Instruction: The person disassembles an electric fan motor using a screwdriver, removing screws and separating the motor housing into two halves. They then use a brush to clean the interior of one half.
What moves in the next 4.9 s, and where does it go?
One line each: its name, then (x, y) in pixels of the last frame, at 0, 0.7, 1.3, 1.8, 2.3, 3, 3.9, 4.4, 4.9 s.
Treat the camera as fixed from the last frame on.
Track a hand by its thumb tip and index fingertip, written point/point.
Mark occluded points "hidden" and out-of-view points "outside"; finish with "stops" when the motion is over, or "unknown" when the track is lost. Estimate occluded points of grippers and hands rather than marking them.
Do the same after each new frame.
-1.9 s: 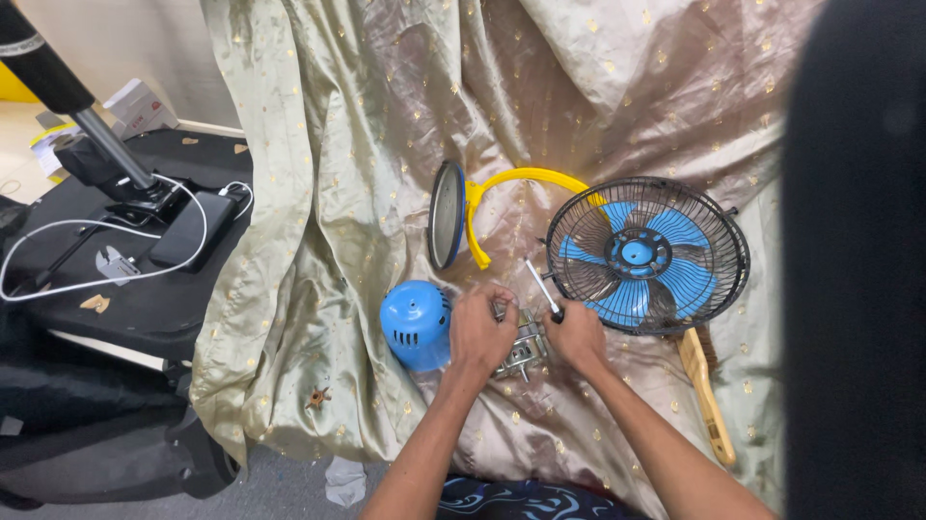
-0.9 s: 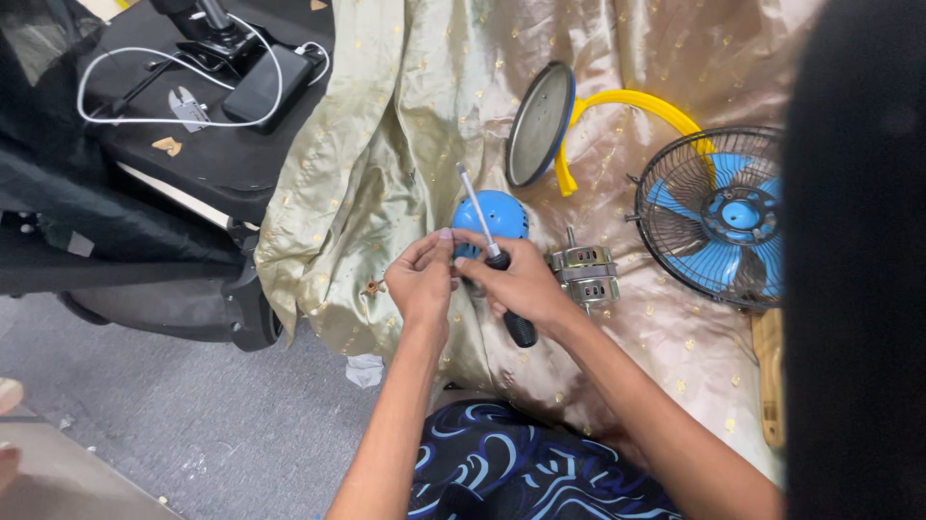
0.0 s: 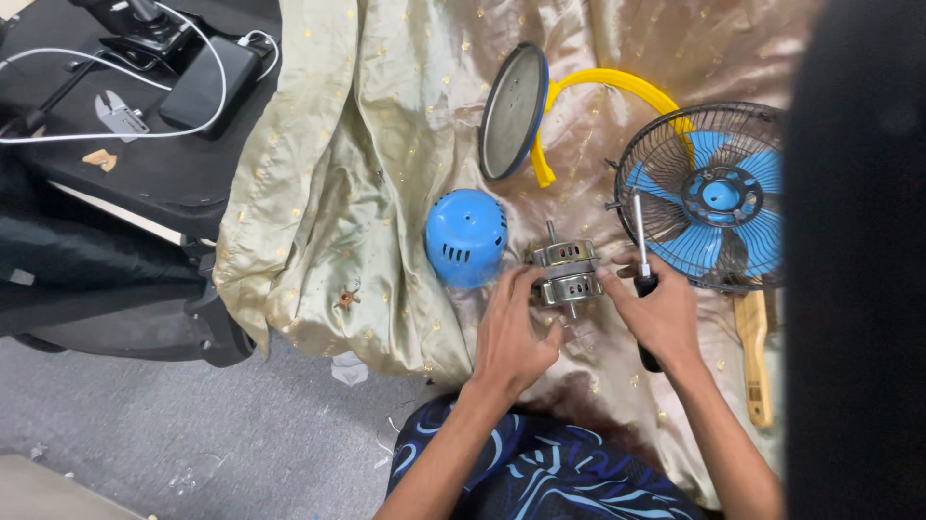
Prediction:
black-handled screwdriver: (645, 282) (650, 273) (686, 284) (692, 265) (645, 252) (646, 250) (642, 246) stops
metal fan motor: (564, 273) (591, 275) (624, 283) stops
left hand: (557, 323)/(540, 269) (582, 289)/(585, 235) (629, 313)/(613, 241) (611, 282)/(594, 252) (603, 296)/(600, 242) (599, 284)/(586, 241) (607, 286)/(590, 240) (601, 285)/(590, 243) (597, 280)/(588, 243)
right hand: (604, 274)/(621, 263) (605, 264)/(623, 259) (655, 276)/(651, 270) (642, 264)/(668, 253) (598, 272)/(616, 257) (601, 266)/(623, 251) (606, 266)/(626, 250) (600, 267)/(623, 235) (596, 266)/(617, 245)

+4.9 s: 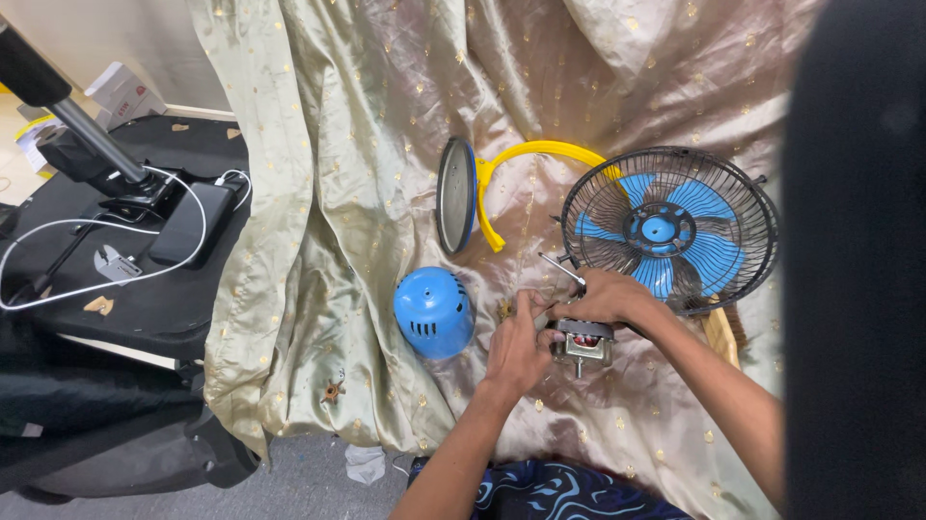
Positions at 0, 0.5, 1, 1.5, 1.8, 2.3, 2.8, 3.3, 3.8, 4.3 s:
black-handled screwdriver: (590, 289) (592, 289) (593, 290) (596, 296) (601, 288) (590, 294) (592, 294) (591, 292) (595, 293) (622, 303)
left hand: (553, 331)/(536, 298) (554, 333)/(534, 299) (552, 332)/(534, 299) (543, 335)/(528, 302) (547, 330)/(527, 297) (545, 335)/(529, 301) (550, 335)/(535, 302) (551, 334)/(541, 309) (553, 338)/(542, 311) (553, 308)/(543, 307)
right hand: (555, 317)/(575, 293) (554, 316)/(577, 294) (556, 310)/(580, 299) (552, 312)/(575, 291) (569, 293)/(571, 277) (552, 313)/(564, 285) (550, 312)/(562, 289) (550, 311)/(570, 283) (557, 299)/(564, 285) (597, 300)/(607, 286)

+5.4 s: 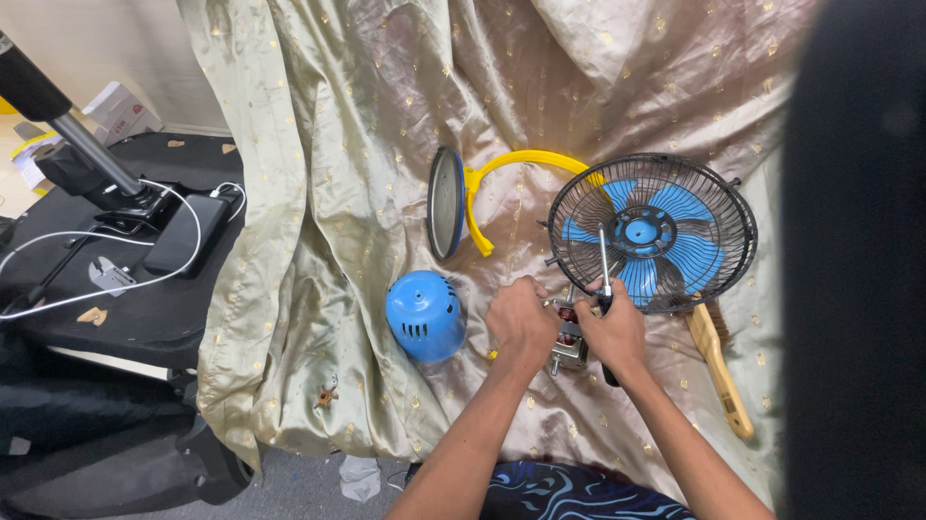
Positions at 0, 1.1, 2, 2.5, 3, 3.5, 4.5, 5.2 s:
black-handled screwdriver: (606, 303) (604, 302) (611, 305) (608, 305) (609, 308) (555, 280) (555, 285) (550, 289)
left hand: (546, 312)/(541, 297) (533, 293)/(525, 286) (519, 310)/(509, 304) (543, 321)/(540, 311) (539, 323)/(541, 302) (545, 324)/(524, 316) (531, 321)/(525, 325) (541, 333)/(528, 327)
right hand: (580, 301)/(595, 291) (579, 300)/(594, 289) (584, 301)/(599, 293) (581, 301)/(597, 293) (580, 303)/(598, 297) (535, 305)/(547, 285) (544, 308)/(541, 299) (546, 313)/(550, 303)

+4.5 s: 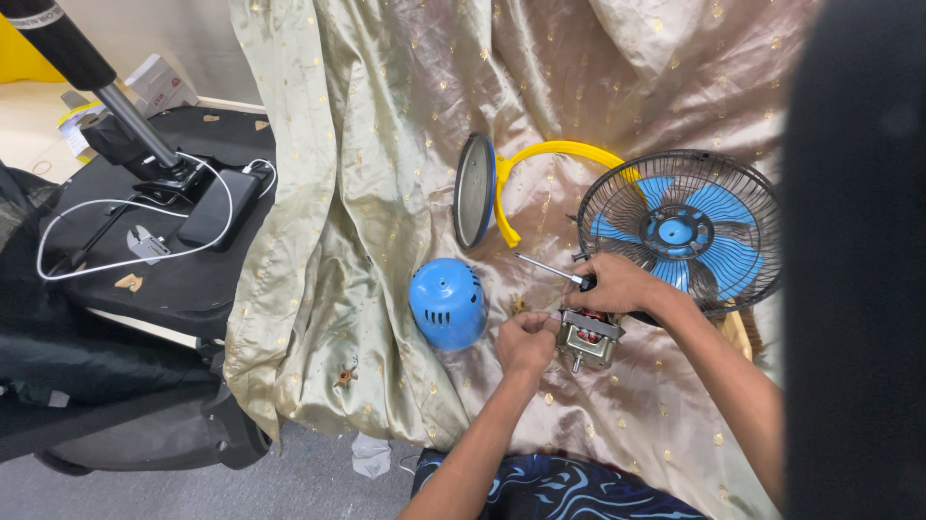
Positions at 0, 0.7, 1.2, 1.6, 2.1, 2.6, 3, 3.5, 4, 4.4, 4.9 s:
black-handled screwdriver: (584, 283) (578, 286) (573, 285) (584, 280) (582, 294) (584, 303) (589, 310) (587, 312) (588, 308) (589, 308) (588, 300)
left hand: (557, 317)/(550, 321) (566, 331)/(553, 323) (567, 335)/(547, 323) (569, 332)/(551, 324) (569, 337)/(549, 318) (566, 335)/(549, 317) stops
right hand: (571, 306)/(568, 296) (572, 310)/(577, 301) (567, 314)/(573, 305) (566, 312)/(569, 289) (569, 323)/(581, 316) (575, 333)/(574, 303) (576, 337)/(571, 305) (574, 340)/(572, 303) (573, 337)/(575, 303) (572, 336)/(572, 302) (582, 323)/(578, 306)

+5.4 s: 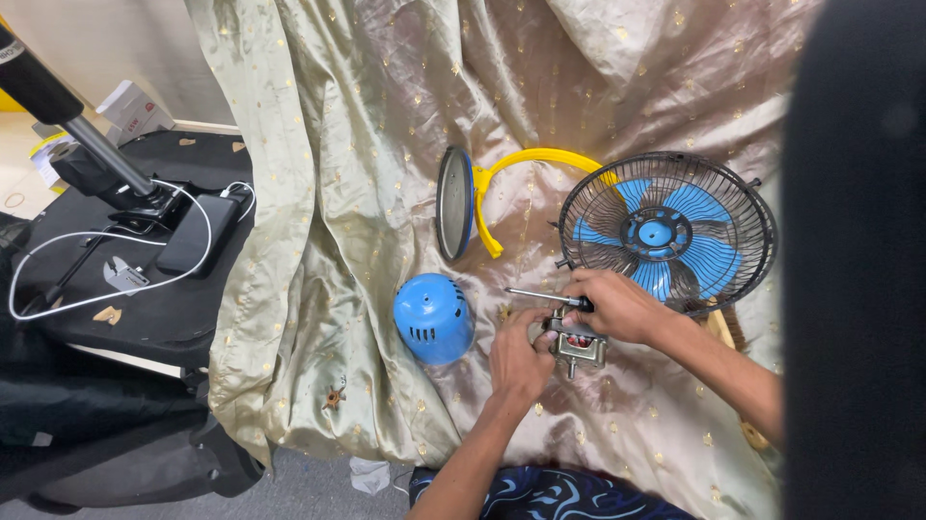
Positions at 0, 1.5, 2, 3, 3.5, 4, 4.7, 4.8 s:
black-handled screwdriver: (580, 302) (589, 309) (518, 322) (548, 316) (545, 315) (406, 358) (613, 365) (638, 369)
left hand: (548, 336)/(548, 313) (485, 383)/(483, 365) (372, 372)/(366, 374) (329, 374)/(330, 367) (356, 382)/(351, 369) (366, 373)/(362, 348) (441, 363)/(454, 359) (505, 372)/(518, 355)
right hand: (568, 324)/(562, 300) (572, 312)/(579, 293) (508, 326)/(518, 318) (534, 319)/(542, 308) (524, 310)/(545, 315) (372, 354)/(390, 359) (571, 334)/(604, 334) (593, 339)/(642, 339)

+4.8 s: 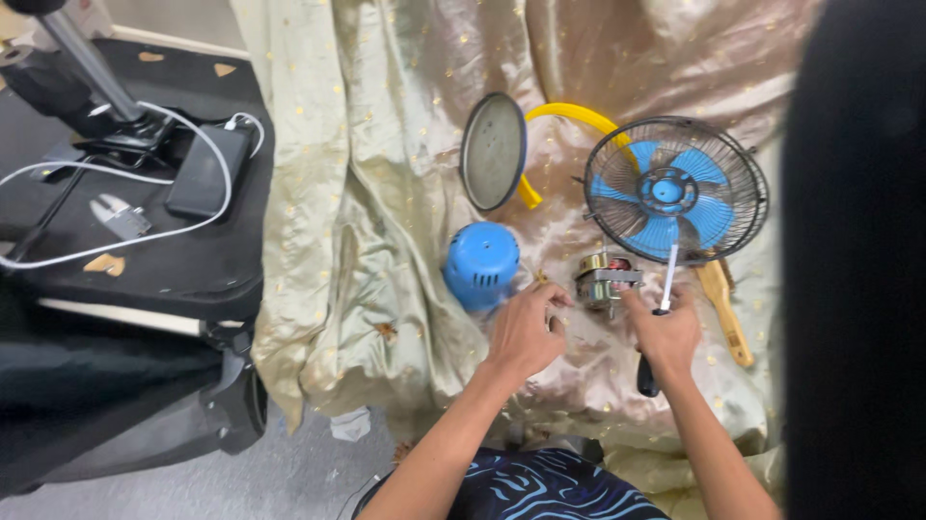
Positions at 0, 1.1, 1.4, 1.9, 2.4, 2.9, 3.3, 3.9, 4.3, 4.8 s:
black-handled screwdriver: (660, 316) (647, 320) (671, 310) (650, 287) (629, 281) (633, 279) (629, 281) (629, 275) (636, 269) (633, 277)
metal fan motor: (608, 280) (610, 274) (595, 264) (581, 279) stops
left hand: (549, 323)/(561, 307) (631, 291)/(607, 243) (612, 286)/(594, 243) (609, 264)/(580, 247) (601, 246)/(575, 245) (596, 251)/(574, 245) (589, 254)/(571, 243) (591, 247)/(573, 243) (593, 245)/(583, 241) (592, 253)/(577, 243)
right hand: (622, 290)/(658, 290) (639, 271)/(617, 301) (652, 312)/(648, 286) (633, 282)/(630, 268) (611, 268)/(614, 279) (614, 266)/(615, 279) (611, 270)/(610, 273) (610, 266)/(610, 281) stops

